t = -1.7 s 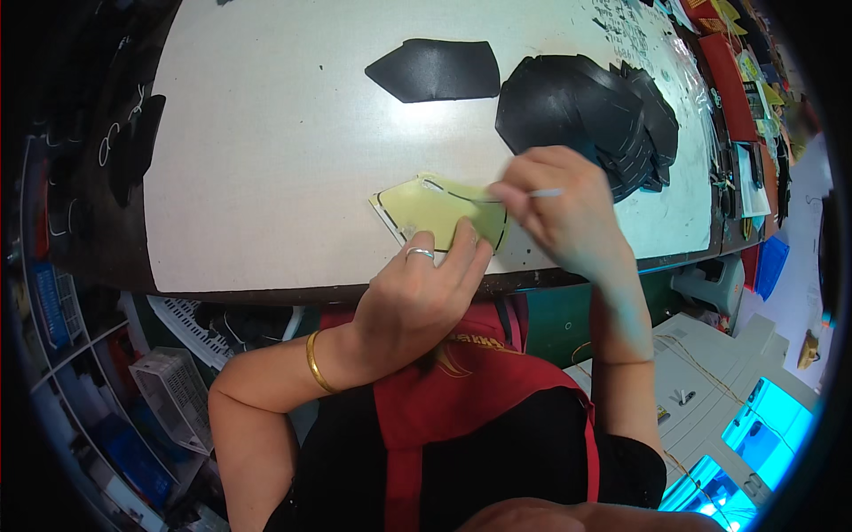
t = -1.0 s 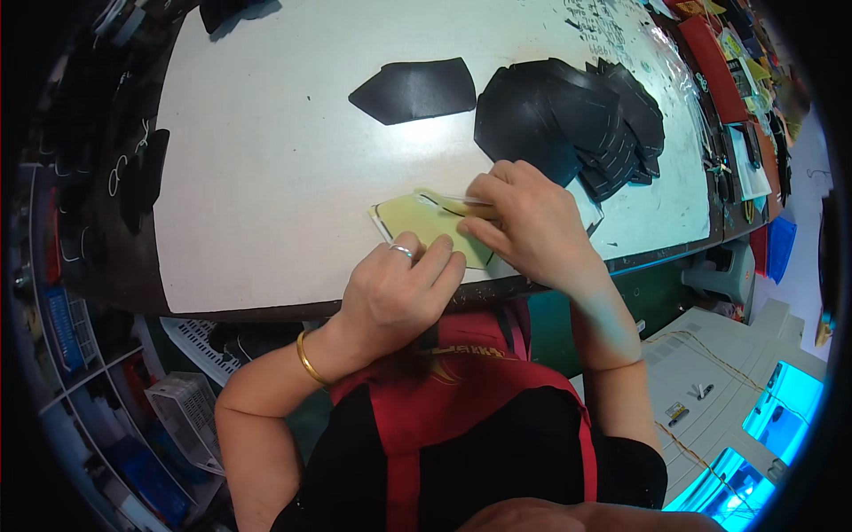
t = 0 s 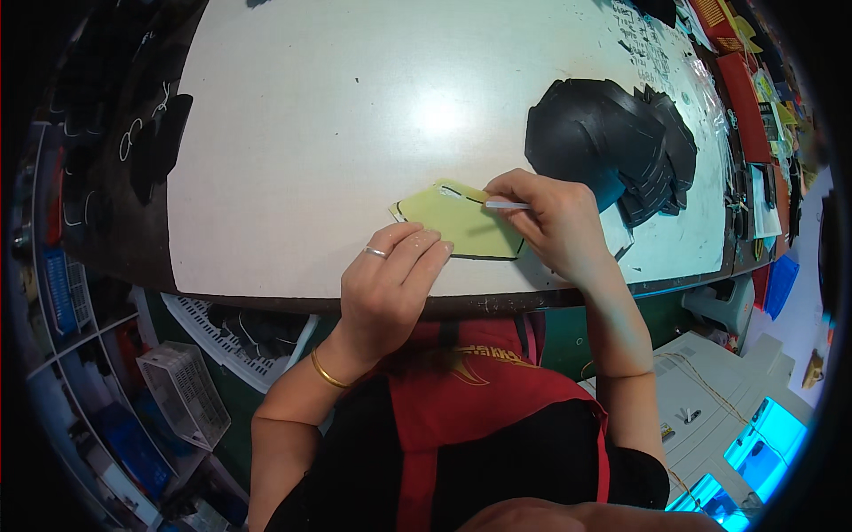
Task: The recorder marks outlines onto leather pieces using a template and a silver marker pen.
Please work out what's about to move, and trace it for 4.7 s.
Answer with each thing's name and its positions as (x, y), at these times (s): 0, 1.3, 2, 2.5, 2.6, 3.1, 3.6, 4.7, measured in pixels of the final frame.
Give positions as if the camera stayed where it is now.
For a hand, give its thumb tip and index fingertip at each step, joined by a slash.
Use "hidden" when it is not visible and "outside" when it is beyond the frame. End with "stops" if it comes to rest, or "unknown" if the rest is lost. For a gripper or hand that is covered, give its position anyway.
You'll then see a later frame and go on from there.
yellow pattern template: (459, 221) (460, 216) (458, 214) (455, 211) (455, 210) (698, 184) (713, 213) (713, 213)
silver marker pen: (507, 205) (520, 165) (577, 266) (538, 172) (591, 181) (730, 223) (625, 224) hidden
stack of marked black leather pieces: (610, 144) (610, 144) (610, 144) (610, 144) (610, 144) (610, 144) (628, 155) (616, 178)
left hand: (433, 258)/(441, 244) (477, 279)/(494, 248) (466, 272)/(492, 247) (452, 267)/(486, 244) (443, 262)/(474, 241) (503, 171)/(568, 134) (509, 163)/(613, 99) (533, 237)/(595, 205)
right hand: (502, 209)/(496, 192) (464, 179)/(478, 171) (529, 237)/(549, 251) (520, 202)/(527, 194) (499, 198)/(506, 185) (712, 205)/(706, 201) (619, 222)/(639, 200) (648, 130)/(650, 128)

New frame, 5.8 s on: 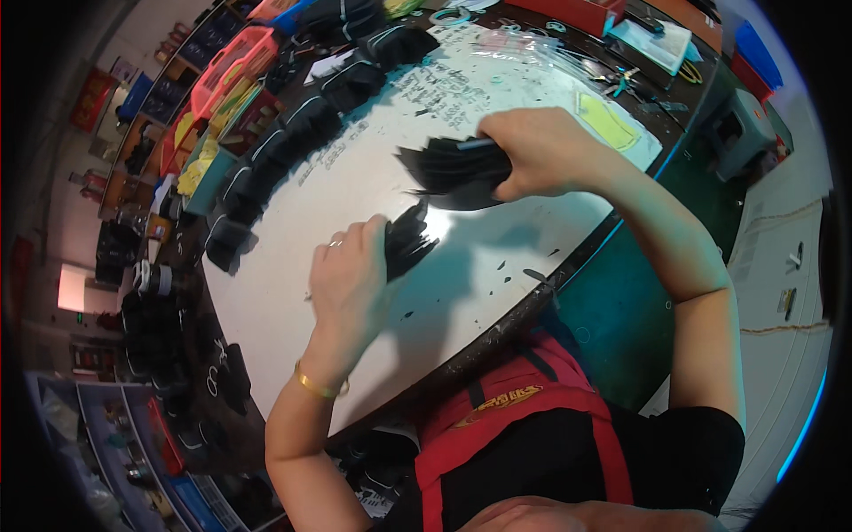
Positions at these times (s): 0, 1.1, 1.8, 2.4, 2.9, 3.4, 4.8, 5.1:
silver marker pen: (475, 142) (473, 207) (439, 217) (409, 227) (455, 174) hidden (481, 288) (529, 268)
stack of marked black leather pieces: (437, 199) (408, 220) (415, 211) (398, 214) (409, 212) (411, 220) (360, 344) (418, 373)
white rubber band: hidden hidden hidden hidden hidden hidden (395, 357) (456, 391)
left hand: (403, 284)/(385, 223) (422, 229)/(358, 175) (427, 235)/(356, 166) (412, 259)/(366, 169) (418, 255)/(358, 177) (406, 260)/(361, 182) (358, 388)/(364, 317) (389, 397)/(411, 349)
right hand: (503, 198)/(489, 153) (434, 240)/(422, 242) (313, 299)/(304, 263) (413, 229)/(388, 190) (423, 126)/(425, 122) (439, 112)/(431, 107) (478, 317)/(474, 305) (473, 333)/(471, 322)

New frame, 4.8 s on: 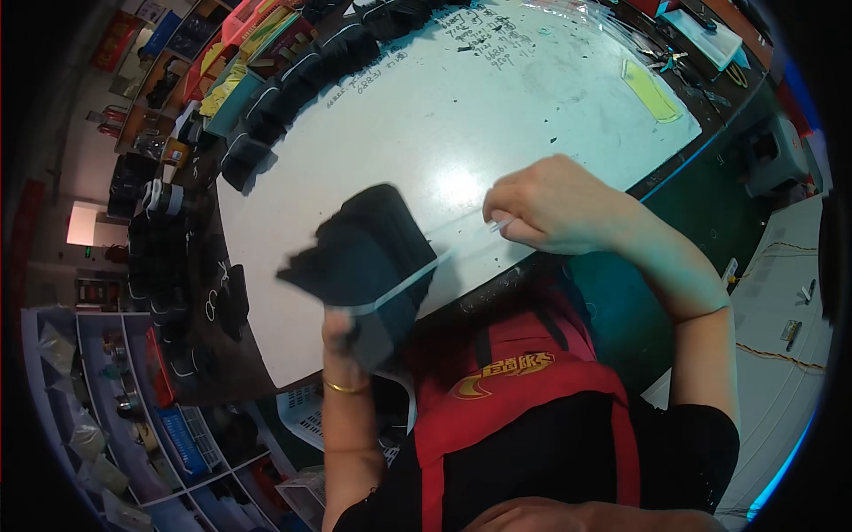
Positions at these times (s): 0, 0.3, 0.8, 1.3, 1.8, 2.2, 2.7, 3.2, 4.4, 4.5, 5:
silver marker pen: (503, 223) (555, 214) hidden hidden hidden (419, 257) hidden hidden hidden hidden hidden
stack of marked black leather pieces: (366, 270) (423, 310) (417, 346) (375, 321) (357, 337) (364, 338) (367, 343) (453, 394) (315, 427) (317, 418) (323, 316)
white rubber band: (402, 286) (461, 334) (449, 388) (405, 346) (406, 343) (402, 354) (395, 368) (449, 369) (315, 425) (316, 412) (334, 318)
left hand: (358, 315)/(374, 243) (389, 331)/(420, 283) (464, 312)/(451, 274) (410, 307)/(397, 289) (346, 307)/(365, 294) (353, 316)/(385, 292) (376, 338)/(429, 308) (436, 387)/(478, 321) (320, 430)/(314, 418) (319, 431)/(319, 412) (302, 340)/(317, 283)
right hand: (496, 254)/(494, 241) (488, 273)/(487, 261) (393, 264)/(423, 248) (405, 252)/(410, 247) (502, 247)/(500, 238) (430, 272)/(443, 249) (459, 214)/(413, 207) (494, 409)/(410, 371) (455, 313)/(452, 311) (444, 326)/(443, 319) (603, 64)/(600, 61)

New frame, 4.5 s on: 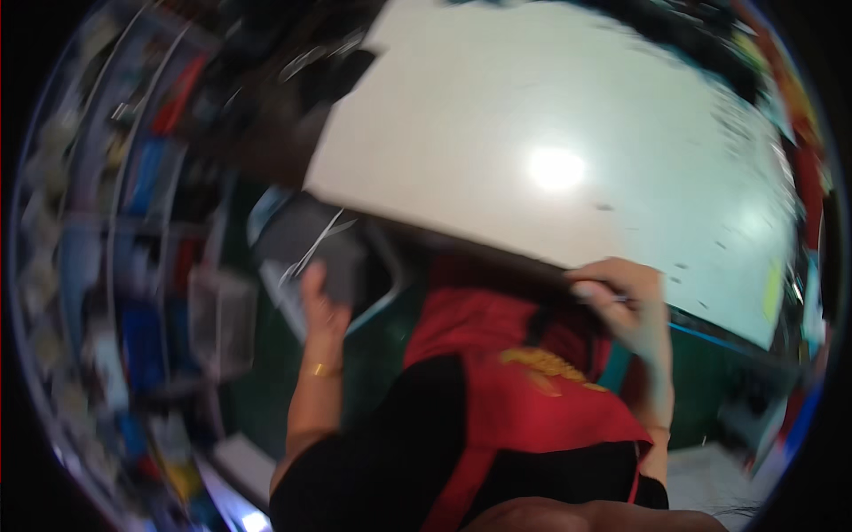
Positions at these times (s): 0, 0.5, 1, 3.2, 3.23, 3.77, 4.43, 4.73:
stack of marked black leather pieces: (313, 250) (445, 164) (484, 136) hidden hidden hidden hidden hidden
white rubber band: (317, 243) (452, 176) (490, 149) hidden hidden hidden hidden hidden
bundle of unmarked black leather pieces: hidden (732, 68) (732, 68) (732, 68) (732, 68) (747, 69) (667, 182) (655, 187)
white rubber band: hidden (729, 49) (729, 49) (729, 49) (729, 49) (743, 51) (670, 190) (654, 189)
left hand: (305, 265)/(317, 245) (410, 167)/(460, 132) (529, 150)/(556, 127) (264, 261)/(266, 253) (263, 257)/(267, 253) (303, 118)/(293, 92) (601, 266)/(653, 212) (608, 193)/(652, 141)
right hand: (575, 283)/(571, 275) (762, 231)/(761, 226) (781, 175)/(781, 175) (713, 105)/(713, 104) (726, 98)/(727, 97) (751, 89)/(745, 87) (723, 177)/(722, 165) (703, 174)/(706, 161)

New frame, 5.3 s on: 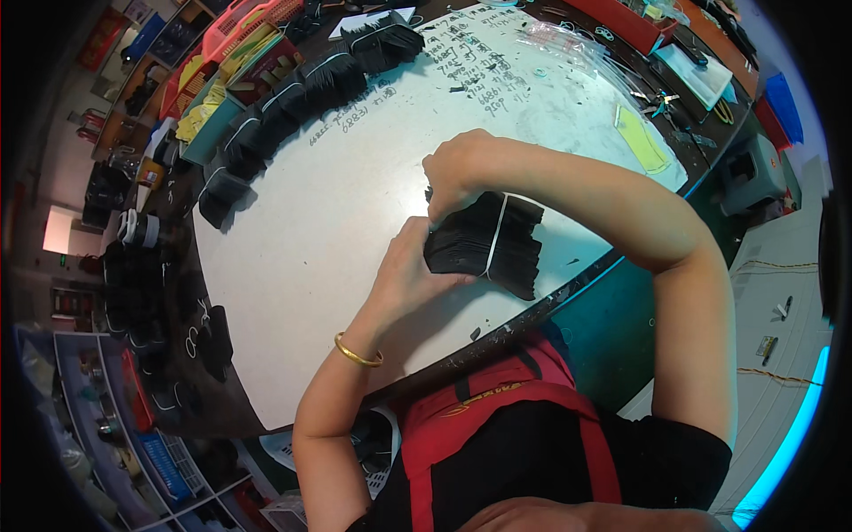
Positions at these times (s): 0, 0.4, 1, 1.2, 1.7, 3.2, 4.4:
bundle of unmarked black leather pieces: (487, 239) (456, 212) (391, 175) (388, 172) (408, 176) (386, 278) (422, 285)
white rubber band: (497, 235) (461, 212) (412, 175) (416, 178) (431, 180) (410, 293) (447, 276)
left hand: (468, 283)/(442, 226) (434, 248)/(411, 192) (378, 214)/(348, 177) (386, 215)/(355, 177) (399, 217)/(368, 176) (372, 305)/(342, 268) (405, 323)/(372, 284)
right hand: (439, 228)/(443, 179) (399, 188)/(397, 151) (387, 106)/(397, 112) (359, 112)/(376, 91) (351, 147)/(352, 132) (361, 184)/(328, 169) (436, 216)/(446, 220)

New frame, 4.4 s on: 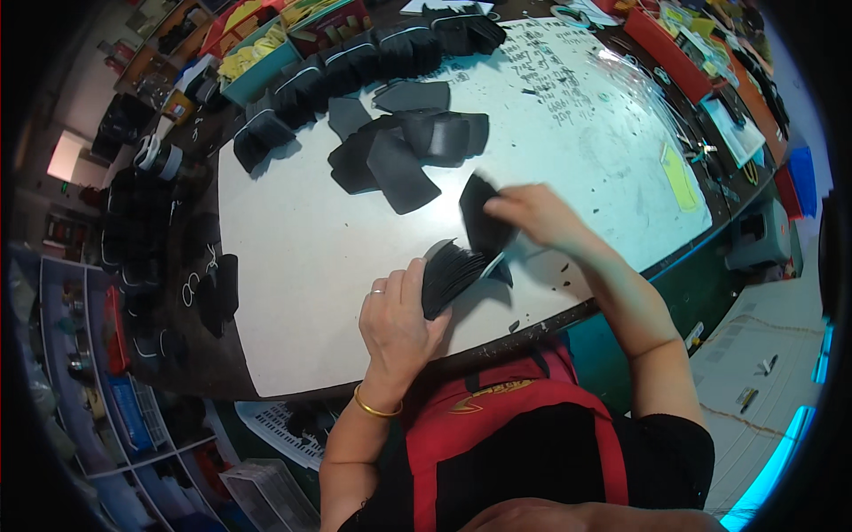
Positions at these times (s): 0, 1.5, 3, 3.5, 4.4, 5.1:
yellow pattern template: (679, 177) (679, 177) (574, 206) (487, 287) (479, 276) (447, 281)
silver marker pen: hidden hidden (638, 194) (486, 245) (508, 221) (467, 280)
bundle of unmarked black leather pieces: (461, 270) (463, 211) (428, 176) stops
curved black leather piece: hidden hidden (480, 268) (438, 281) hidden hidden
left hand: (438, 305)/(417, 259) (449, 277)/(434, 199) (473, 304)/(483, 285) (473, 328)/(472, 316) (463, 323)/(479, 293) (506, 333)/(502, 302)
right hand: (489, 205)/(494, 211) (490, 224)/(492, 164) (600, 202)/(592, 171) (485, 263)/(478, 253) (505, 258)/(498, 235) (448, 304)/(463, 293)

